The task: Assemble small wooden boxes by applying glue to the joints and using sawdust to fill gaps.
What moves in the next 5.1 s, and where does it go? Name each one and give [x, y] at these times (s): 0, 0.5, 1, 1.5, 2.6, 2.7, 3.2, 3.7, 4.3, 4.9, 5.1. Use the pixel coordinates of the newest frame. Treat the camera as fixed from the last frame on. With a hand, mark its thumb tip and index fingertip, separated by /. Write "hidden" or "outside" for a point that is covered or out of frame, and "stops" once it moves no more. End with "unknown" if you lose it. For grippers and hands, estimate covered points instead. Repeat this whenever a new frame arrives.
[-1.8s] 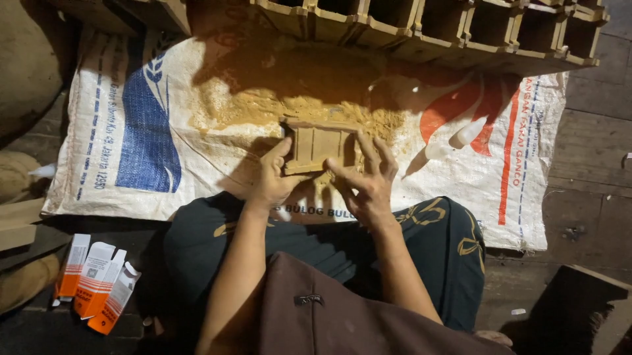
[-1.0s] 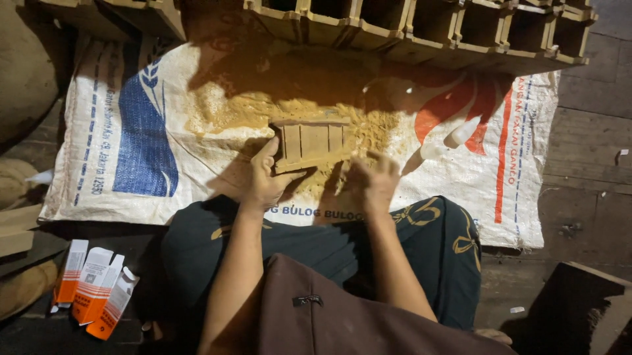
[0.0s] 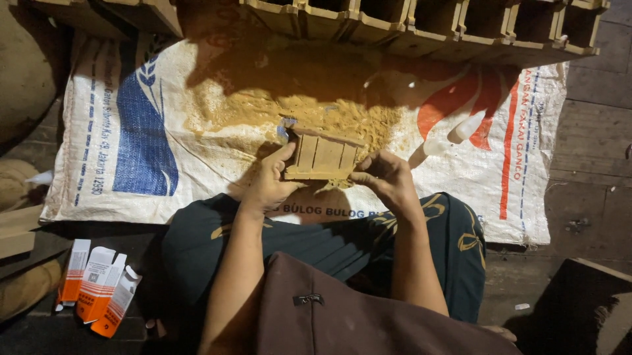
small wooden box: [322, 155] [323, 156] [324, 155] [318, 150] [322, 151] [319, 148] [320, 145] [322, 146] [319, 145] [312, 143] [311, 143]
left hand: [308, 186]/[294, 144] [311, 186]/[296, 142] [313, 187]/[296, 143] [306, 181]/[285, 139] [310, 184]/[292, 141] [308, 180]/[289, 141] [311, 176]/[296, 138] [314, 173]/[298, 139] [312, 167]/[306, 140] [321, 168]/[300, 136] [319, 168]/[296, 134]
right hand: [345, 179]/[358, 166] [349, 170]/[362, 163] [359, 159]/[365, 153] [361, 173]/[363, 170] [357, 161]/[364, 152] [362, 162]/[363, 154] [358, 155]/[361, 162] [317, 176]/[304, 171] [337, 171]/[328, 178] [425, 147]/[435, 149] [415, 141]/[421, 139]

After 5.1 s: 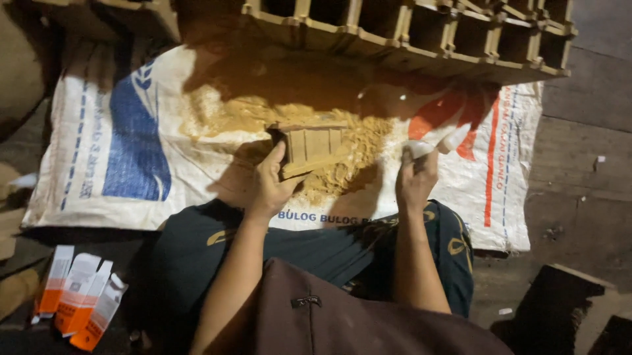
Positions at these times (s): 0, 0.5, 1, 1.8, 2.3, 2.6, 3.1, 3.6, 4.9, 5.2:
white glue bottle: [421, 149] [322, 183] [316, 185] [310, 188] [310, 188] [309, 188] [312, 188] [313, 188] [329, 181] [333, 180]
left hand: [317, 174]/[295, 140] [304, 174]/[284, 142] [304, 177]/[284, 140] [297, 177]/[290, 140] [293, 175]/[290, 140] [297, 173]/[290, 140] [299, 177]/[289, 140] [302, 175]/[289, 140] [312, 176]/[296, 144] [316, 172]/[297, 141]
right hand: [409, 150]/[415, 148] [320, 188]/[327, 177] [320, 187]/[320, 180] [317, 190]/[314, 184] [318, 190]/[314, 185] [316, 191]/[312, 185] [318, 190]/[315, 183] [317, 191]/[317, 184] [334, 184]/[333, 178] [337, 182]/[337, 176]

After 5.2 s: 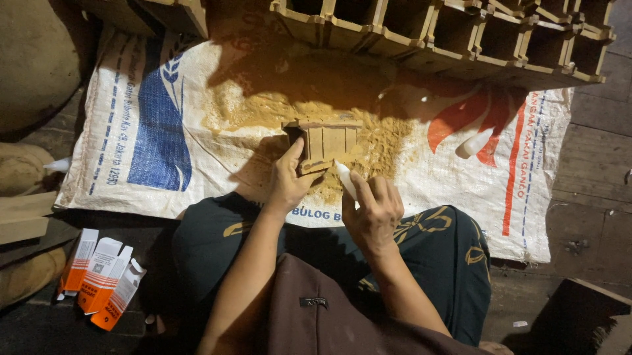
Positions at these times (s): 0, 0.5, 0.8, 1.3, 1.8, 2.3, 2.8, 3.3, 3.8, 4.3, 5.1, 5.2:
small wooden box: [326, 145] [325, 144] [324, 144] [324, 144] [324, 145] [324, 145] [326, 146] [326, 146] [324, 145] [324, 145] [296, 147] [300, 143]
white glue bottle: [347, 179] [354, 178] [358, 178] [364, 176] [370, 175] [367, 176] [343, 183] [341, 185] [364, 178] [376, 176] [465, 156] [487, 157]
left hand: [329, 171]/[313, 140] [329, 172]/[310, 139] [321, 171]/[305, 139] [325, 173]/[307, 138] [325, 172]/[304, 135] [326, 171]/[306, 137] [330, 172]/[313, 140] [323, 172]/[307, 142] [327, 169]/[311, 138] [319, 170]/[304, 138] [302, 171]/[307, 142] [302, 172]/[312, 141]
right hand: [351, 182]/[351, 175] [356, 180]/[359, 174] [361, 179]/[363, 173] [365, 180]/[369, 172] [371, 177]/[374, 170] [369, 178]/[371, 172] [345, 187]/[347, 181] [345, 186]/[345, 181] [366, 180]/[369, 174] [376, 177]/[379, 173] [457, 159]/[472, 155] [480, 157]/[496, 155]

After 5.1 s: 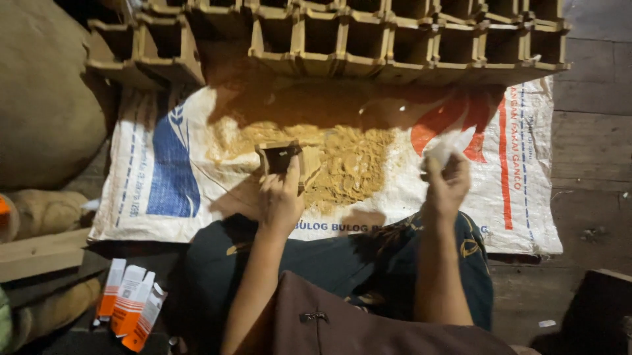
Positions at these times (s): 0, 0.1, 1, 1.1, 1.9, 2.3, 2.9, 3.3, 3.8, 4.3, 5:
small wooden box: [288, 165] [291, 161] [308, 157] [307, 162] [307, 157] [307, 157] [313, 172] [314, 173] [313, 173] [310, 174] [308, 177]
white glue bottle: [440, 153] [462, 150] [452, 163] [452, 163] [457, 168] stops
left hand: [295, 186]/[295, 159] [295, 187]/[299, 157] [304, 205]/[299, 184] [305, 213]/[291, 194] [307, 200]/[253, 152] [311, 197]/[262, 134] [316, 197]/[295, 143] [315, 199]/[296, 145] [312, 200]/[296, 148] [311, 198]/[292, 145] [320, 197]/[288, 151]
right hand: [431, 156]/[446, 150] [452, 152]/[469, 147] [451, 174]/[460, 163] [448, 174]/[459, 161] [374, 183]/[374, 172] [347, 179]/[346, 171] [355, 190]/[358, 188] [343, 187]/[342, 188] [358, 200]/[344, 191] [354, 201]/[340, 190] [348, 185]/[348, 187]

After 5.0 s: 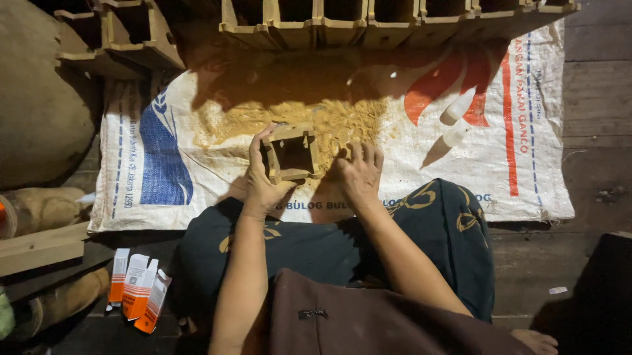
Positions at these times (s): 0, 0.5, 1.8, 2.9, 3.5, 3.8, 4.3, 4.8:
small wooden box: [290, 155] [301, 157] [314, 165] [328, 167] [320, 169] stops
left hand: [306, 175]/[267, 129] [317, 182]/[280, 130] [320, 196]/[294, 134] [324, 188]/[309, 142] [332, 187]/[312, 142] [331, 187]/[313, 144] [333, 188]/[310, 144] [329, 187]/[302, 141]
right hand: [341, 162]/[341, 163] [347, 142]/[348, 139] [337, 140]/[337, 133] [338, 145]/[338, 144] [320, 161]/[310, 153] [331, 164]/[311, 149] [334, 165]/[317, 154] [335, 154]/[318, 155]

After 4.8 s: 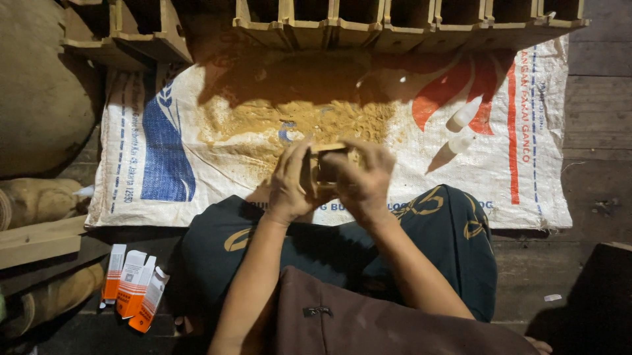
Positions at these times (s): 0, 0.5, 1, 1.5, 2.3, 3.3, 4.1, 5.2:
small wooden box: [328, 168] [319, 158] [319, 157] [320, 157] [318, 159] [319, 156] [316, 156] [300, 160]
left hand: [337, 191]/[312, 144] [326, 186]/[290, 137] [330, 178]/[299, 131] [328, 180]/[301, 132] [324, 181]/[295, 133] [328, 175]/[299, 132] [320, 173]/[295, 130] [318, 189]/[277, 132]
right hand: [344, 158]/[328, 159] [359, 165]/[365, 165] [334, 174]/[333, 176] [311, 184]/[319, 185] [330, 185]/[310, 187] [321, 174]/[319, 174] [327, 182]/[308, 176] [459, 139]/[467, 132]

